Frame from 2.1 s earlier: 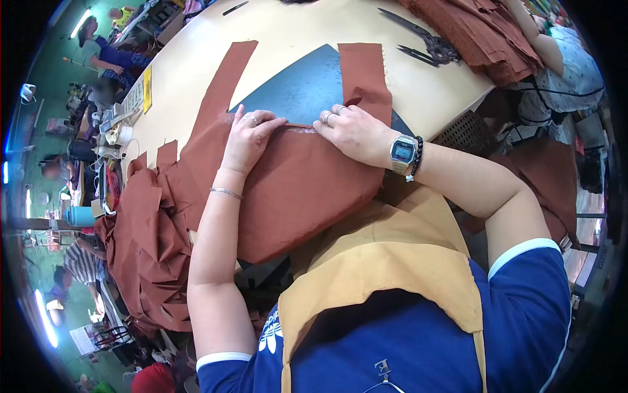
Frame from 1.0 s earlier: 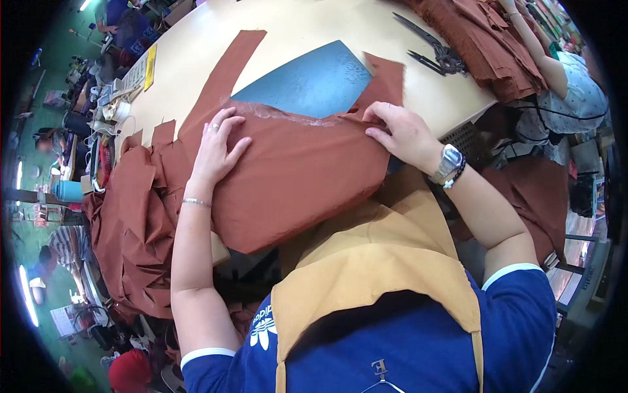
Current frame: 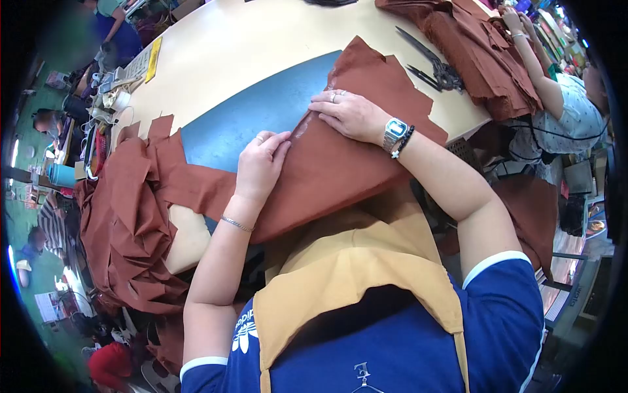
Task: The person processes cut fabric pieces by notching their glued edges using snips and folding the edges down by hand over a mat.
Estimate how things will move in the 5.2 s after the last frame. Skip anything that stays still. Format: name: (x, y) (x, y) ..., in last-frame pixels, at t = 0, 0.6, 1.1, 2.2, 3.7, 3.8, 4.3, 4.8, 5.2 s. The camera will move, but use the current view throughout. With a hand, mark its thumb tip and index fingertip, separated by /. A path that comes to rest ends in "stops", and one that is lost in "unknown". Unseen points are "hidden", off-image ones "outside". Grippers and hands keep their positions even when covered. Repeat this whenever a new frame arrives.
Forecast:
rust-brown U-cut fabric piece: (329, 162) (328, 170) (322, 175) (316, 188) (313, 184) (312, 181) (309, 180) (306, 173) (166, 298)
left hand: (286, 143)/(287, 134) (281, 154)/(284, 145) (271, 170)/(273, 162) (258, 182)/(256, 175) (224, 185)/(232, 179) (224, 185)/(232, 179) (219, 199)/(212, 192) (244, 211)/(233, 212) (113, 305)/(111, 283)
right hand: (323, 116)/(313, 106) (325, 126)/(307, 112) (316, 139)/(297, 127) (299, 170)/(277, 161) (288, 180)/(251, 173) (286, 182)/(247, 174) (296, 185)/(274, 177) unknown

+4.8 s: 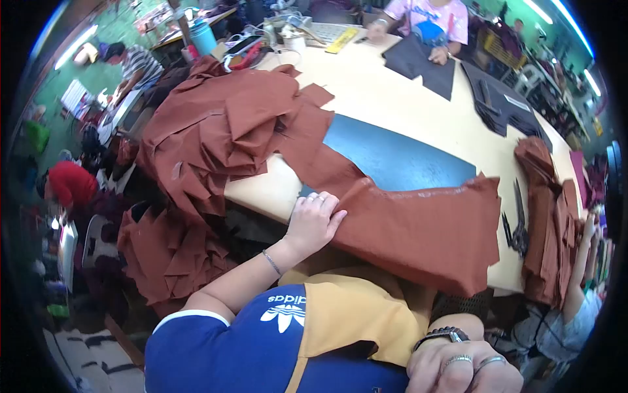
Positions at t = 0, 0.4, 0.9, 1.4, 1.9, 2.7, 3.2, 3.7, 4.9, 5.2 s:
rust-brown U-cut fabric piece: (407, 228) (262, 215) (31, 260) (154, 252) (143, 242) (143, 242) (143, 242) (143, 242) hidden hidden
rust-brown U-cut fabric piece: hidden hidden hidden hidden (191, 116) (194, 116) (192, 116) (190, 116) (419, 139) (438, 149)
left hand: (342, 213)/(332, 206) (169, 164)/(188, 149) (35, 204)/(36, 204) (176, 216)/(176, 213) (232, 114)/(220, 114) (236, 109)/(231, 102) (235, 109)/(231, 106) (232, 107)/(228, 106) (390, 163)/(389, 134) (400, 166)/(396, 143)
right hand: outside outside (404, 222)/(408, 217) (435, 212)/(436, 209) (435, 209)/(436, 209) (436, 208)/(436, 209) (436, 208)/(436, 209) (436, 207)/(436, 209) (488, 209)/(494, 204) (466, 192)/(479, 184)

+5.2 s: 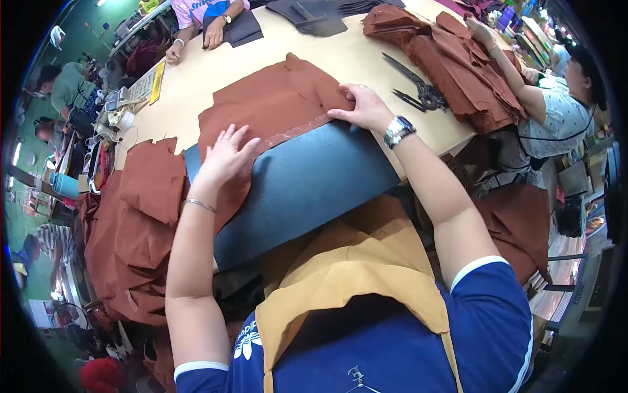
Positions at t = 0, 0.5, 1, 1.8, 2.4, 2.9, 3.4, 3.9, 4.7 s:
rust-brown U-cut fabric piece: (270, 103) (270, 99) (271, 108) (282, 93) (266, 94) (266, 93) (264, 94) (263, 96) (242, 117)
small black thread snips: (408, 100) (406, 102) (319, 164) (312, 191) (284, 144) (285, 146) (287, 146) (283, 147) (341, 133)
left hand: (257, 144)/(243, 128) (231, 174)/(205, 168) (264, 197)/(262, 184) (244, 143)/(252, 139) (237, 150)/(228, 139) (241, 150)/(233, 138) (241, 150)/(230, 137) (240, 152)/(228, 139) (297, 126)/(294, 122)
right hand: (335, 108)/(344, 90) (410, 105)/(412, 98) (321, 157)/(317, 158) (295, 199)/(299, 195) (280, 135)/(273, 156) (281, 137)/(276, 158) (279, 138)/(276, 157) (280, 138)/(276, 158) (339, 119)/(327, 134)

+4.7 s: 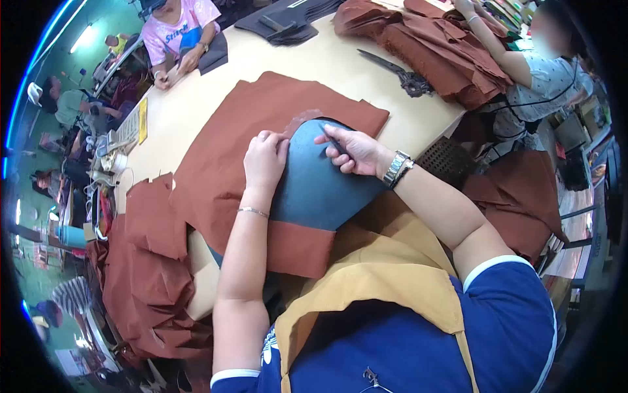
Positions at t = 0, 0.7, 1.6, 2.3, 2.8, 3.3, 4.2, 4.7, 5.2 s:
rust-brown U-cut fabric piece: (231, 142) (224, 143) (221, 147) (220, 149) (225, 135) (214, 154) (242, 207) (266, 214) (269, 214)
small black thread snips: (332, 140) (314, 127) (313, 130) (311, 133) (376, 84) (396, 93) stops
left hand: (287, 141)/(284, 137) (273, 136)/(270, 137) (272, 136)/(270, 137) (272, 137)/(270, 137) (259, 151)/(262, 138) (245, 125)/(210, 125) (321, 171)/(302, 158) (303, 161)/(299, 155) (292, 162)/(294, 158)
right hand: (328, 126)/(318, 142) (311, 117)/(301, 127) (310, 121)/(300, 133) (308, 123)/(298, 135) (366, 81)/(365, 90) (309, 186)/(304, 150) (349, 72)/(342, 68) (321, 142)/(313, 142) (322, 144)/(316, 144)

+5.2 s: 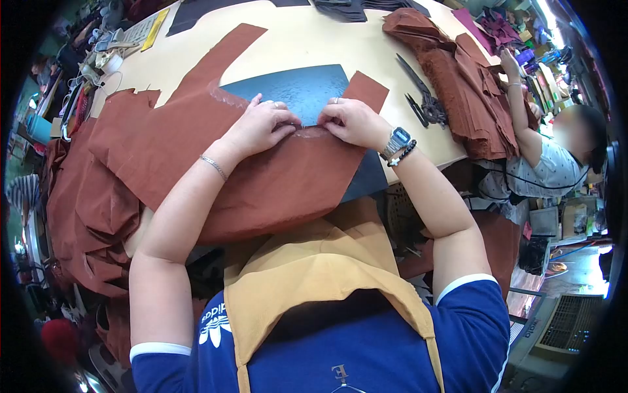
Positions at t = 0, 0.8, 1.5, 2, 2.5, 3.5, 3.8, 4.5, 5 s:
rust-brown U-cut fabric piece: (245, 172) (261, 178) (254, 179) (256, 176) (303, 166) (316, 175) (314, 177) (304, 186) (305, 184)
left hand: (291, 129)/(294, 126) (275, 128)/(290, 129) (254, 117)/(268, 116) (252, 114)/(256, 96) (255, 192)/(260, 143) (273, 147)/(278, 138) (274, 147)/(277, 138) (253, 166)/(258, 155) (245, 170)/(248, 161)
right hand: (328, 124)/(323, 121) (320, 142)/(313, 130) (312, 142)/(292, 124) (332, 149)/(326, 136) (354, 77)/(349, 68) (312, 136)/(309, 109) (300, 162)/(302, 113) (280, 177)/(278, 140) (269, 193)/(268, 155)

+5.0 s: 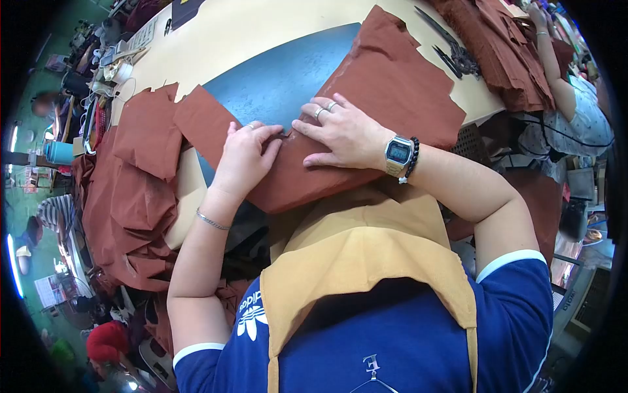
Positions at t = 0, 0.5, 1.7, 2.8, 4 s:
rust-brown U-cut fabric piece: (343, 147) (341, 148) (337, 149) (169, 261) (164, 333)
left hand: (278, 141)/(280, 132) (262, 143)/(265, 140) (256, 145)/(254, 134) (102, 330)/(99, 316) (157, 200)/(125, 193)
right hand: (307, 161)/(299, 122) (303, 169)/(288, 130) (303, 173)/(289, 129) (328, 94)/(324, 70) (335, 102)/(332, 84)

